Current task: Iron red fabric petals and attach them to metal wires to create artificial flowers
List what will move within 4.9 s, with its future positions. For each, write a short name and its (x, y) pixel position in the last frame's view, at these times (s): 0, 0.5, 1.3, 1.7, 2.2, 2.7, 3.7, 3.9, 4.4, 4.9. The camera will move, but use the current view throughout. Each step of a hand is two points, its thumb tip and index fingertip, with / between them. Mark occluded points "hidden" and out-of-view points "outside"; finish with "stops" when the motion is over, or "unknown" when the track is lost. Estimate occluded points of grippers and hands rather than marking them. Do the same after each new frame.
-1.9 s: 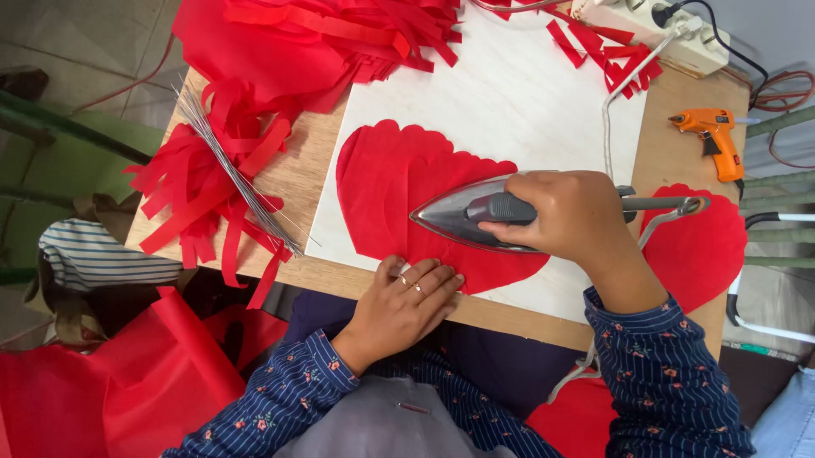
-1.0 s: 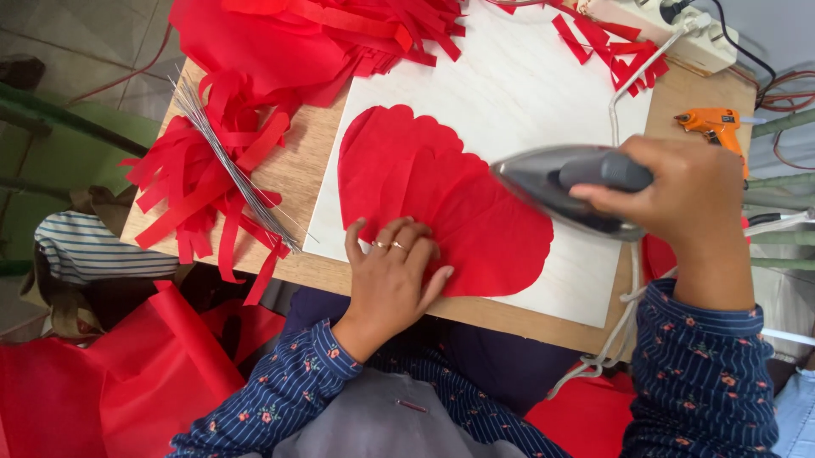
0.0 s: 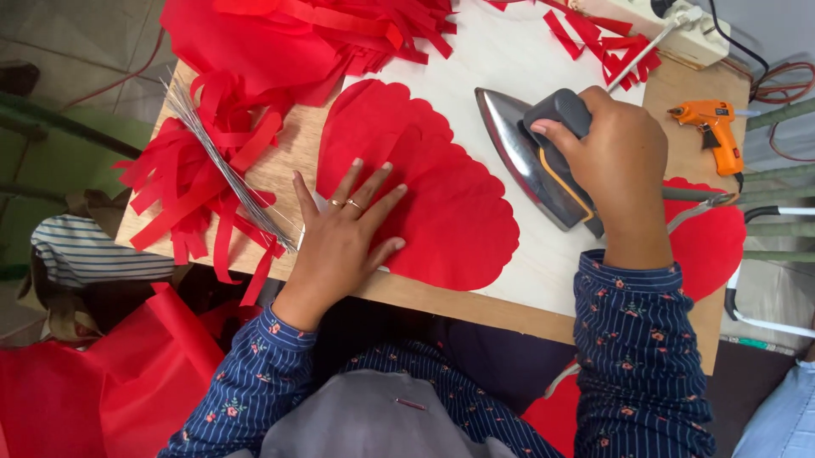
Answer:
red scalloped fabric petal: (458, 229) (460, 227) (460, 227) (460, 227) (472, 253) (474, 255) (470, 252) (473, 255) (468, 259) (463, 247)
left hand: (404, 239)/(404, 185) (412, 251)/(404, 195) (414, 249)/(400, 190) (438, 207)/(419, 156) (450, 243)/(460, 210) (413, 232)/(407, 209) (416, 233)/(404, 199) (416, 232)/(404, 212) (406, 244)/(392, 233) (400, 217)/(390, 198)
right hand: (532, 122)/(582, 108) (561, 141)/(578, 105) (559, 166)/(593, 112) (559, 171)/(612, 133) (508, 270)/(571, 237) (512, 260)/(535, 228) (510, 282)/(570, 266) (509, 283)/(571, 265) (506, 260)/(562, 234) (503, 249)/(542, 212)

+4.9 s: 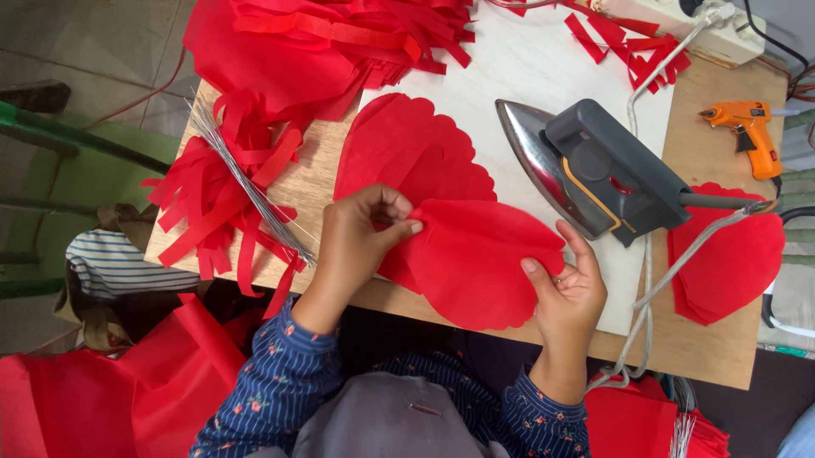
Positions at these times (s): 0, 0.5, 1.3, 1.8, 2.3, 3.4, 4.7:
grey clothes iron: (590, 169) (590, 169) (590, 169) (590, 169) (590, 169) (566, 201) (536, 202)
red scalloped fabric petal: (484, 258) (485, 247) (489, 239) (490, 238) (485, 247) stops
left hand: (421, 229)/(409, 210) (422, 216)/(409, 197) (432, 208)/(427, 189) (431, 200)/(431, 198) (453, 246)/(453, 216) (464, 266)/(443, 228) (465, 269)/(446, 224)
right hand: (526, 260)/(566, 221) (535, 255)/(561, 232) (455, 268)/(448, 223) (455, 275)/(452, 224) (456, 280)/(461, 224) (546, 196)/(573, 166) (497, 200)/(520, 167)

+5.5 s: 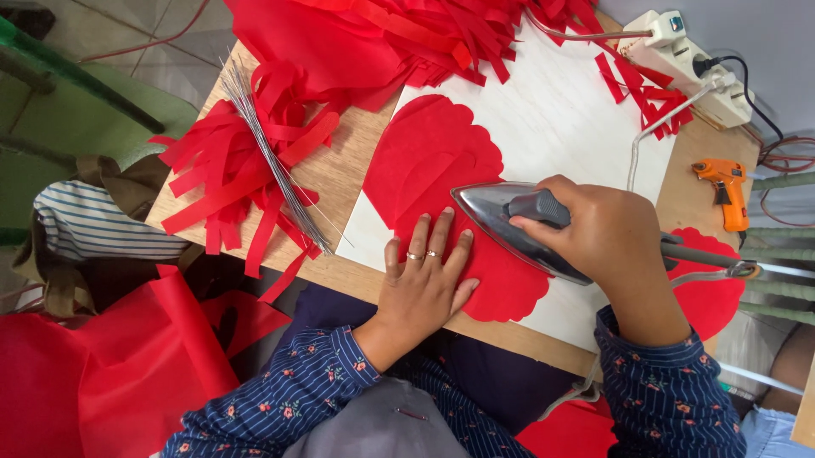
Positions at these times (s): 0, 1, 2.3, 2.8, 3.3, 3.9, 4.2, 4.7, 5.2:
grey clothes iron: (545, 229) (548, 248) (557, 240) (571, 264) (582, 259) (568, 265) (591, 264) (545, 263) (527, 246)
red scalloped fabric petal: (497, 263) (497, 263) (497, 263) (497, 263) (497, 263) (484, 240) stops
red scalloped fabric petal: (422, 153) (422, 153) (422, 153) (422, 153) (422, 153) (415, 147) (412, 107) stops
left hand: (479, 277)/(465, 233) (476, 280)/(464, 237) (478, 277)/(464, 228) (485, 285)/(473, 232) (484, 280)/(473, 228) (478, 271)/(464, 210) (483, 273)/(463, 210) (463, 121)/(478, 122) (481, 186)/(492, 187)
right hand: (518, 220)/(545, 192) (529, 234)/(559, 213) (539, 222)/(579, 212) (555, 255)/(588, 239) (570, 242)/(607, 235) (551, 254)/(587, 241) (579, 245)/(616, 243) (523, 253)/(563, 234) (508, 232)/(536, 213)

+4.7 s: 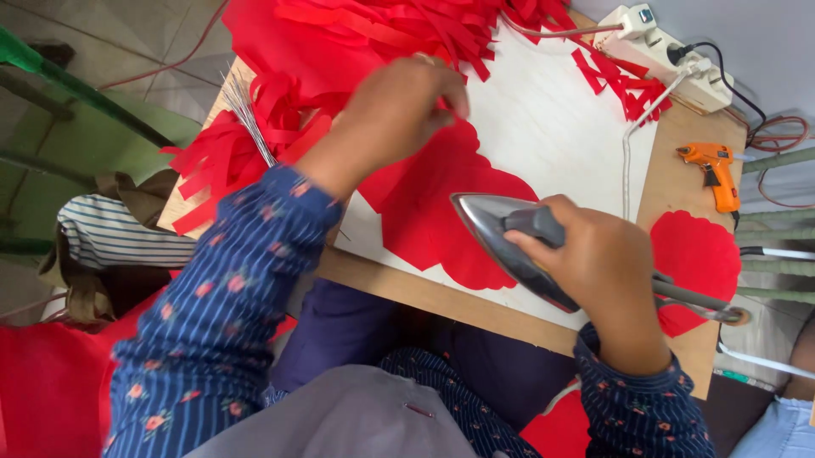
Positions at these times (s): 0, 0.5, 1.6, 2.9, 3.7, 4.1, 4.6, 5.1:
grey clothes iron: (535, 246) (516, 227) (500, 227) (494, 224) (582, 263) (626, 251) (539, 224) (604, 241)
red scalloped fabric petal: (474, 229) (474, 229) (474, 229) (474, 229) (494, 219) (508, 210) (490, 209) (499, 188)
red scalloped fabric petal: (427, 214) (427, 214) (427, 214) (427, 214) (427, 214) (460, 237) (451, 239) (446, 243)
red scalloped fabric petal: (405, 163) (405, 163) (405, 163) (405, 163) (405, 163) (406, 130) (406, 125) (395, 123)
left hand: (446, 114)/(459, 113) (471, 178)/(481, 178) (472, 179)/(484, 178) (473, 179)/(484, 181) (479, 177)/(500, 185) (485, 200)/(489, 169) (516, 179)/(528, 182) unknown
right hand: (511, 234)/(548, 215) (496, 215)/(521, 196) (483, 232)/(499, 204) (479, 228)/(502, 201) (581, 267)/(600, 243) (632, 243)/(655, 229) (511, 246)/(525, 214) (555, 258)/(575, 231)

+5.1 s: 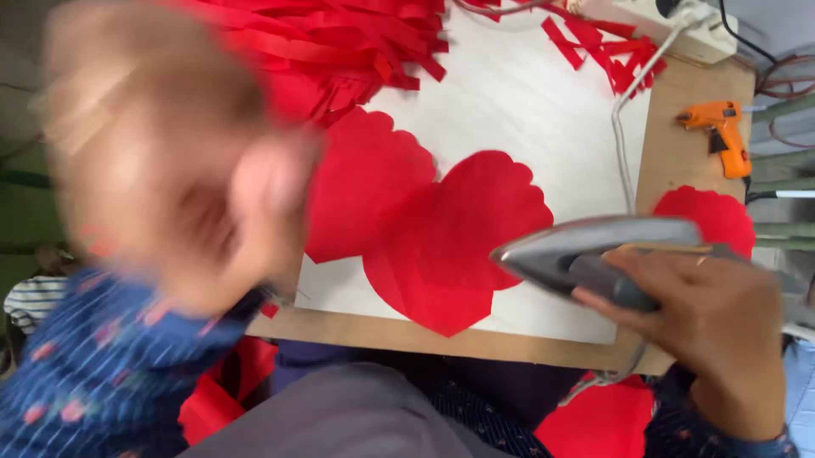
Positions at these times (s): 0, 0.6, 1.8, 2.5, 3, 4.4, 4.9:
grey clothes iron: (599, 261) (534, 247) (528, 249) (500, 239) (507, 269) (586, 287) (694, 252)
red scalloped fabric petal: (484, 219) (484, 219) (484, 219) (484, 219) (484, 219) (485, 212) (505, 187)
red scalloped fabric petal: (427, 277) (427, 277) (427, 277) (427, 277) (427, 277) (427, 277) (449, 255)
red scalloped fabric petal: (367, 182) (367, 182) (367, 182) (367, 182) (367, 182) (367, 182) (380, 172)
right hand: (545, 284)/(565, 251) (502, 263)/(528, 233) (504, 271)/(523, 234) (476, 268)/(494, 233) (485, 311)/(497, 272) (575, 307)/(594, 271) (703, 243)/(748, 236)

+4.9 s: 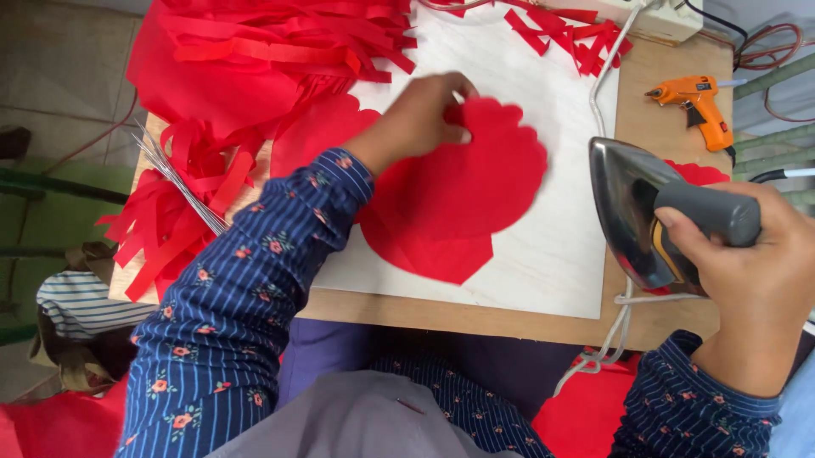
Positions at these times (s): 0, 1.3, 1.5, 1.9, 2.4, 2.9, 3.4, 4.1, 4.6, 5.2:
grey clothes iron: (656, 219) (681, 208) (686, 202) (636, 207) (472, 233) (474, 230) (530, 198) (517, 194) (514, 199) (529, 193)
red scalloped fabric petal: (474, 172) (434, 72) (546, 111) (466, 232) (448, 241) stops
red scalloped fabric petal: (427, 239) (428, 153) (428, 105) (429, 127) stops
red scalloped fabric petal: (321, 140) (341, 165) (328, 152) (337, 163) stops
left hand: (464, 140)/(472, 101) (455, 58)/(458, 38) (482, 153)/(487, 161) (411, 274)/(434, 263) (431, 326)/(431, 281) (435, 327)/(428, 279) (442, 336)/(429, 277) (453, 327)/(431, 253) (452, 325)/(441, 255) (453, 325)/(442, 255)
right hand: (663, 209)/(704, 198) (696, 189)/(738, 189) (701, 184)/(746, 183) (641, 190)/(681, 173) (450, 235)/(467, 205) (454, 230)/(474, 202) (521, 193)/(546, 166) (500, 194)/(529, 161) (502, 203)/(521, 168) (519, 188)/(544, 156)

